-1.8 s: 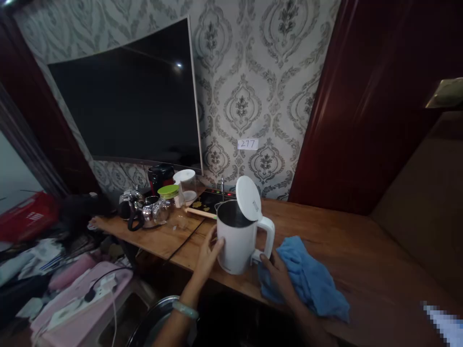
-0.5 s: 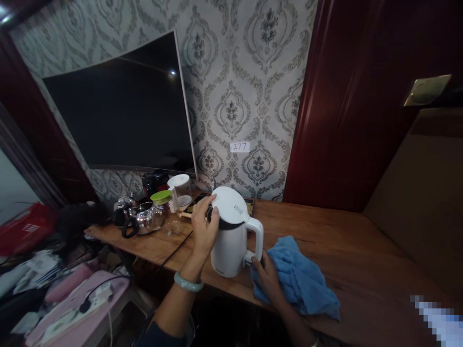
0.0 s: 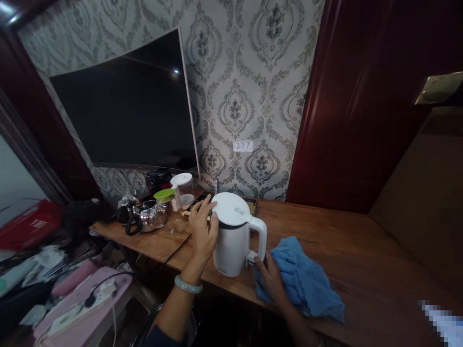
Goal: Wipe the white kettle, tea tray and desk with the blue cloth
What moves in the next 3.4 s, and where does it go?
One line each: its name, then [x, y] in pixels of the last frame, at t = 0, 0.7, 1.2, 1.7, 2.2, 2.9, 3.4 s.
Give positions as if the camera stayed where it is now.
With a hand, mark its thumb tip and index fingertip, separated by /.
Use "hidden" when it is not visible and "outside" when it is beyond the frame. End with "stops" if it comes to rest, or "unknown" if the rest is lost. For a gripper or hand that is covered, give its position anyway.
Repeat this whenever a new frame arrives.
blue cloth: [302, 280] [302, 280] [302, 280] [302, 280] [287, 276] [208, 280] [226, 233]
left hand: [214, 213]/[218, 204] [213, 215]/[216, 209] [212, 217]/[217, 212] [209, 227]/[206, 213] [220, 267]/[223, 260] [214, 278]/[209, 262] [236, 226]/[232, 215]
right hand: [256, 256]/[254, 254] [257, 256]/[253, 253] [256, 255]/[254, 254] [267, 258]/[266, 243] [299, 301]/[288, 277] [248, 286]/[238, 264] [252, 231]/[252, 233]

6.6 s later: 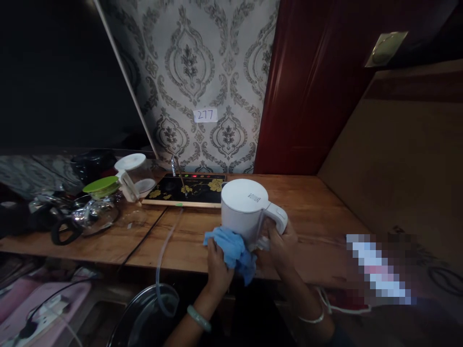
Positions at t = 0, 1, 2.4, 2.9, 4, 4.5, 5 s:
blue cloth: [233, 251] [243, 268] [276, 244] [279, 231] [261, 247] [253, 220] [262, 250]
left hand: [231, 251]/[228, 240] [237, 274]/[246, 273] [275, 228]/[276, 229] [242, 229]/[247, 244] [245, 232]/[246, 246] [245, 235]/[243, 247] [244, 234]/[246, 244]
right hand: [269, 215]/[267, 212] [277, 234]/[269, 229] [273, 217]/[270, 204] [292, 203]/[283, 196] [255, 212]/[251, 205] [250, 235]/[262, 212] [267, 237]/[268, 223]

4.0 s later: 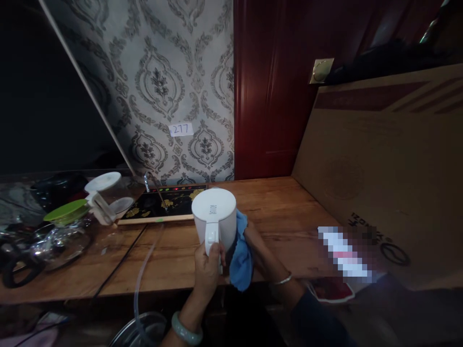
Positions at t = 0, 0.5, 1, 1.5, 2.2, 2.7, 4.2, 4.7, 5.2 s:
white electric kettle: [215, 222] [209, 221] [216, 222] [215, 221] [214, 226] [213, 229] stops
blue cloth: [242, 254] [229, 228] [242, 258] [244, 249] [240, 191] [232, 208] hidden [198, 192] [199, 206]
right hand: [234, 220]/[230, 214] [227, 244]/[236, 219] [246, 244]/[247, 230] [242, 224]/[238, 217] [231, 200]/[239, 174] [216, 194]/[215, 192] [220, 201]/[210, 200] stops

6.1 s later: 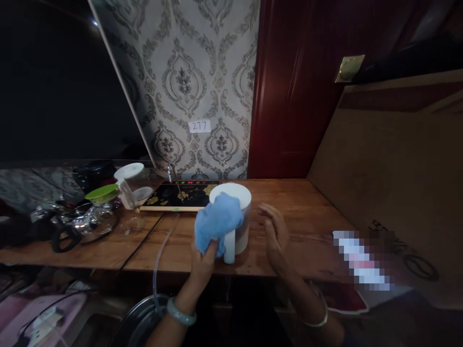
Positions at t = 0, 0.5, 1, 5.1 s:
white electric kettle: [234, 220] [230, 215] [242, 213] [279, 181]
blue cloth: [216, 222] [207, 247] [229, 248] [230, 252]
left hand: [215, 238]/[211, 234] [209, 250]/[208, 245] [229, 247]/[225, 241] [228, 246]/[227, 246]
right hand: [267, 220]/[259, 210] [221, 252]/[219, 241] [255, 227]/[256, 235] [241, 239]/[238, 217]

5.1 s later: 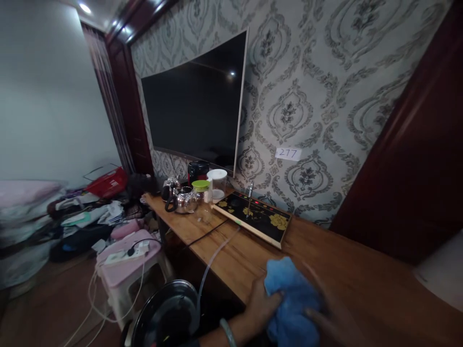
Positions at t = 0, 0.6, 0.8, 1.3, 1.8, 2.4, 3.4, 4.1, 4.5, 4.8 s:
blue cloth: [292, 301] [296, 291] [297, 292] [298, 293] [298, 300] [298, 299] [317, 263] stops
clear glass jug: [203, 204] [203, 204] [203, 204] [199, 200] [192, 205] [235, 243] [247, 237] [255, 236] [254, 236] [245, 239]
round green lid: [200, 184] [200, 184] [200, 184] [201, 184] [190, 182] [239, 211] [251, 211] stops
left hand: [291, 293]/[287, 291] [206, 212]/[208, 207] [191, 201]/[186, 199] [196, 192]/[191, 201] [181, 196]/[177, 205] [227, 224]/[217, 234] [238, 220]/[230, 233] [240, 221]/[228, 232] [243, 222]/[230, 235] [241, 224]/[231, 238]
right hand: [308, 296]/[310, 266] [304, 295]/[302, 269] [303, 300]/[302, 273] [304, 295]/[303, 273] [303, 292]/[306, 271] [304, 291]/[305, 270] [271, 231]/[271, 217] [233, 214]/[243, 207] [236, 218]/[242, 206] [238, 221]/[241, 208]

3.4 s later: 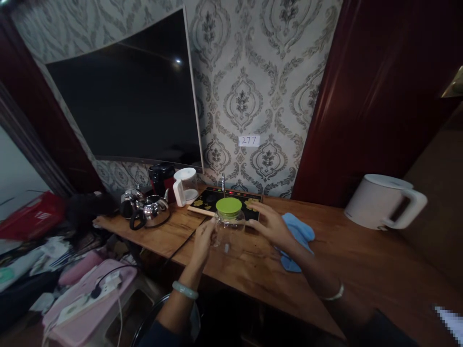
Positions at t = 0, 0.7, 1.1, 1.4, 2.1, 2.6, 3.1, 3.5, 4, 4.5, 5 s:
clear glass jug: [230, 234] [238, 230] [237, 231] [228, 237] [226, 238] [226, 238] [226, 240] [225, 239] [229, 232] [226, 227] [235, 221]
round green lid: [229, 206] [228, 205] [230, 206] [229, 208] [230, 209] [229, 209] [229, 209] [230, 208] [246, 191] [278, 240] [282, 264]
left hand: [218, 218]/[212, 233] [220, 219]/[210, 233] [223, 220]/[213, 236] [221, 221]/[215, 238] [221, 223]/[215, 241] [222, 223]/[216, 241] [218, 222]/[211, 240] [217, 222]/[209, 239] [217, 222]/[209, 239] [216, 218]/[208, 237] [223, 216]/[225, 231]
right hand: [250, 219]/[247, 206] [212, 213]/[220, 203] [215, 217]/[219, 203] [218, 219]/[218, 205] [221, 218]/[217, 206] [222, 218]/[217, 205] [224, 218]/[214, 208] [227, 216]/[216, 206] [249, 184]/[238, 179] [286, 228]/[277, 224] [290, 250]/[281, 246]

